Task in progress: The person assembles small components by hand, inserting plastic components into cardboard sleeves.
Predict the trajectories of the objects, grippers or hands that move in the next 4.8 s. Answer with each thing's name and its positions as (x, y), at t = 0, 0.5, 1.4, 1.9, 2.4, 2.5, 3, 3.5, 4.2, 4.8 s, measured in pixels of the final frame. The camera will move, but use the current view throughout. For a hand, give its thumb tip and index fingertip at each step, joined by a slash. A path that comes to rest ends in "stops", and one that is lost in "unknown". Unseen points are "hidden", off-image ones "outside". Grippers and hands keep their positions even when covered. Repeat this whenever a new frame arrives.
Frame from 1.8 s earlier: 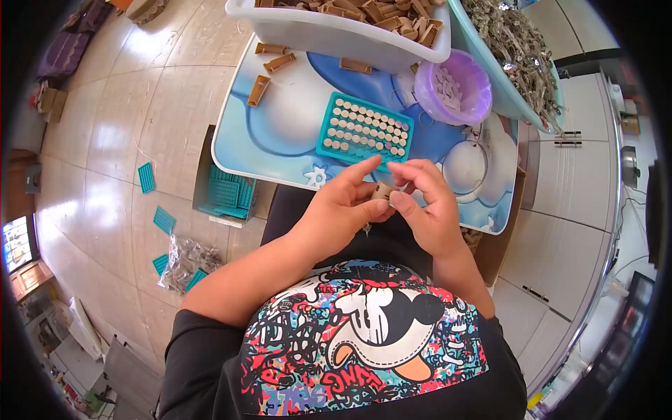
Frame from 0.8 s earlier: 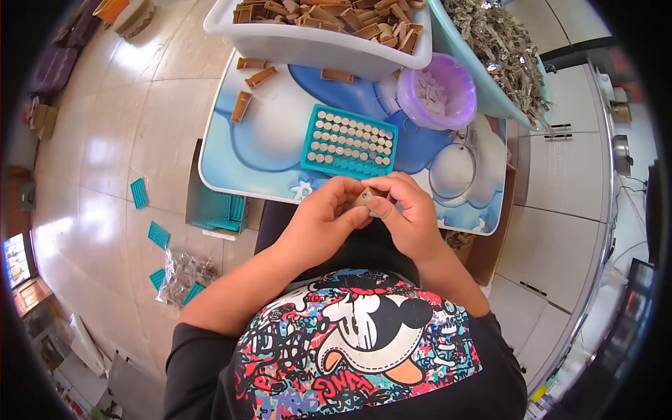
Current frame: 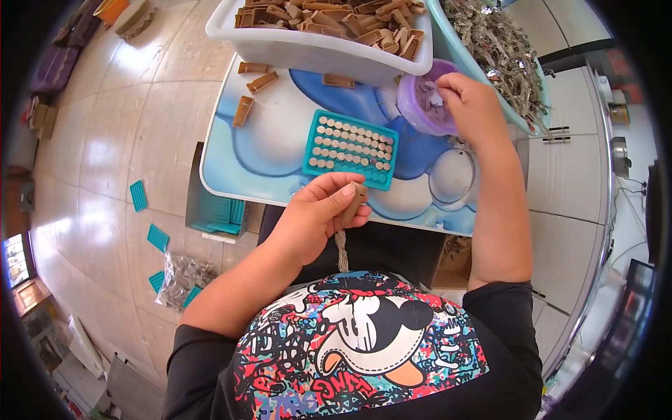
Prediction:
cork-shaped LED string light: (353, 204) (357, 207) (356, 200) (356, 203) (362, 206) (363, 206) (364, 211) (365, 211) (367, 210) (362, 197)
small white plastic tab: (436, 97) (448, 79) (389, 173) (386, 188) (375, 196) (375, 196) (374, 200) hidden hidden hidden
left hand: (348, 186)/(361, 179) (353, 189)/(366, 182) (347, 180)/(363, 173) (349, 184)/(361, 178) (356, 189)/(369, 183) (355, 189)/(369, 182) (359, 189)/(372, 187) (358, 192)/(374, 190) (362, 193)/(379, 193) (345, 179)/(349, 177)
right hand: (443, 91)/(438, 87) (452, 88)/(450, 89) (404, 173)/(405, 165) (394, 199)/(393, 190) (384, 198)/(389, 194) stops

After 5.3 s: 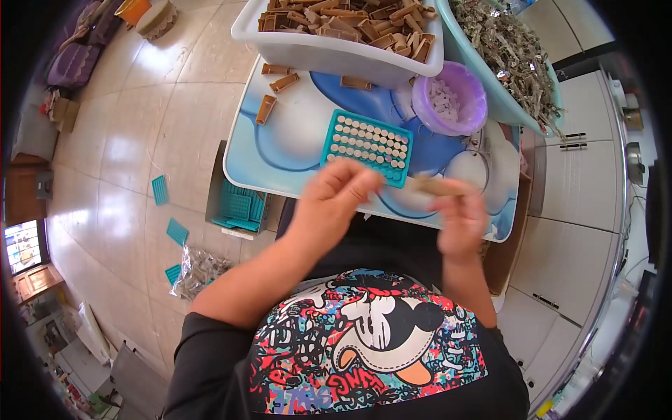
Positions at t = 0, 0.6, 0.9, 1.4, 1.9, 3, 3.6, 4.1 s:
handful of brown half shells: hidden hidden hidden hidden outside outside (291, 94) (299, 95)
left hand: (367, 170)/(366, 162) (323, 82)/(307, 47) (280, 11)/outside (299, 31)/outside (312, 32)/(323, 3) (268, 5)/outside (290, 110)/(283, 90) (267, 82)/(273, 81)
right hand: (453, 196)/(455, 184) (492, 240)/(497, 239) (489, 243)/(495, 240) (535, 223)/(536, 219) (492, 193)/(491, 189) (485, 189)/(485, 185) stops

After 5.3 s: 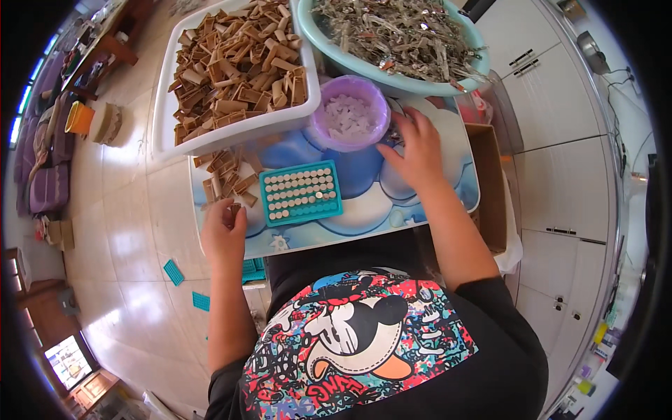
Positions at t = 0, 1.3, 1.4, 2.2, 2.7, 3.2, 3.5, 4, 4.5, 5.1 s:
brown half shell base: (232, 213) (357, 172) (370, 169) (350, 181) (318, 220) (295, 248) (294, 244) (303, 230) (307, 231) (300, 229)
LED wire bundle with switch: hidden (409, 150) (399, 163) (374, 180) (338, 223) (332, 233) (318, 248) (315, 259) (309, 261) (308, 256)
left hand: (241, 212)/(229, 201) (383, 173)/(381, 167) (394, 163)/(394, 164) (374, 173)/(370, 184) (340, 217)/(339, 223) (329, 253)/(325, 236) (319, 237)/(317, 233) (286, 216)/(303, 204) (287, 220)/(307, 204) (288, 219)/(296, 207)
right hand: (392, 141)/(400, 119) (430, 160)/(420, 151) (424, 169)/(414, 161) (403, 195)/(393, 178) (392, 188)/(388, 179) (340, 211)/(338, 204) (322, 223)/(321, 219) (314, 227)/(313, 222) (313, 217)/(314, 214) (307, 230)/(310, 220)

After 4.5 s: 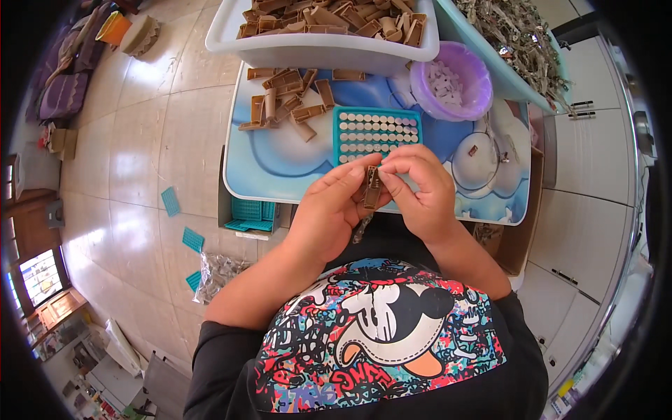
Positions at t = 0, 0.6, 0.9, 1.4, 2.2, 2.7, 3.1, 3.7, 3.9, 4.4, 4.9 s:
brown half shell base: (371, 189) (362, 184) (358, 174) (356, 172) (360, 190) (368, 188) (369, 188) (368, 189) (369, 187) (369, 186) (356, 183)
LED wire bundle with switch: (363, 224) (362, 218) (360, 204) (360, 218) (364, 222) (371, 218) (371, 219) (370, 218) (370, 217) (370, 217) (361, 221)
silver button battery: hidden hidden hidden hidden (401, 148) (378, 174) (371, 182) (371, 182) (370, 182) hidden hidden
silver button battery: hidden hidden hidden hidden hidden (384, 147) (384, 149) (368, 177) (370, 177) hidden hidden
silver button battery: hidden hidden hidden hidden hidden (376, 148) (376, 148) (376, 148) (376, 148) (369, 172) hidden
left hand: (355, 168)/(377, 159) (354, 167)/(363, 158) (347, 162)/(349, 152) (344, 161)/(350, 151) (352, 174)/(359, 163) (358, 176)/(364, 169) (359, 176)/(366, 169) (360, 176)/(367, 170) (360, 175)/(367, 169) (358, 174)/(366, 167) (353, 177)/(357, 167)
right hand: (385, 174)/(390, 171) (375, 187)/(386, 176) (362, 206)/(372, 191) (370, 202)/(369, 193) (399, 166)/(399, 152) (387, 175)/(393, 169) (390, 164)/(394, 155) (379, 181)/(382, 174) (384, 168)/(386, 160) (382, 173)/(386, 167) (364, 181)/(367, 174)

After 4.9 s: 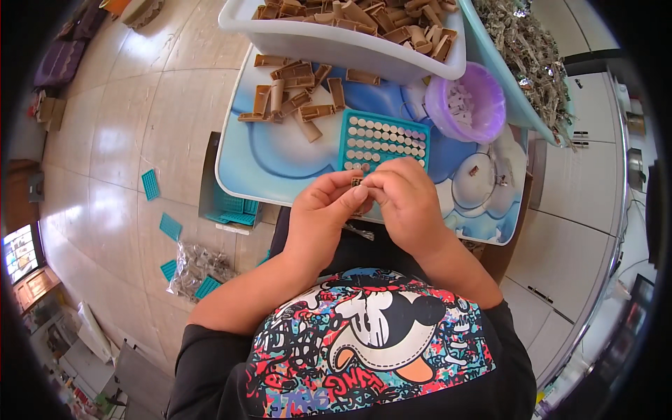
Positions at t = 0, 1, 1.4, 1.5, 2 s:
brown half shell base: (359, 192) (326, 176) (350, 187) (355, 188) (362, 198)
brown half shell cover: (336, 92) (340, 140) (365, 186) (367, 187) (367, 196)
LED wire bundle with switch: (360, 231) (343, 211) (359, 228) stops
left hand: (357, 185)/(360, 175) (322, 158)/(331, 147) (348, 174)/(358, 162) (349, 173)/(362, 163) (347, 171)/(371, 165)
right hand: (368, 191)/(373, 185) (356, 149)/(353, 134) (365, 214)/(368, 162) (368, 214)/(375, 154) (370, 223)/(378, 159)

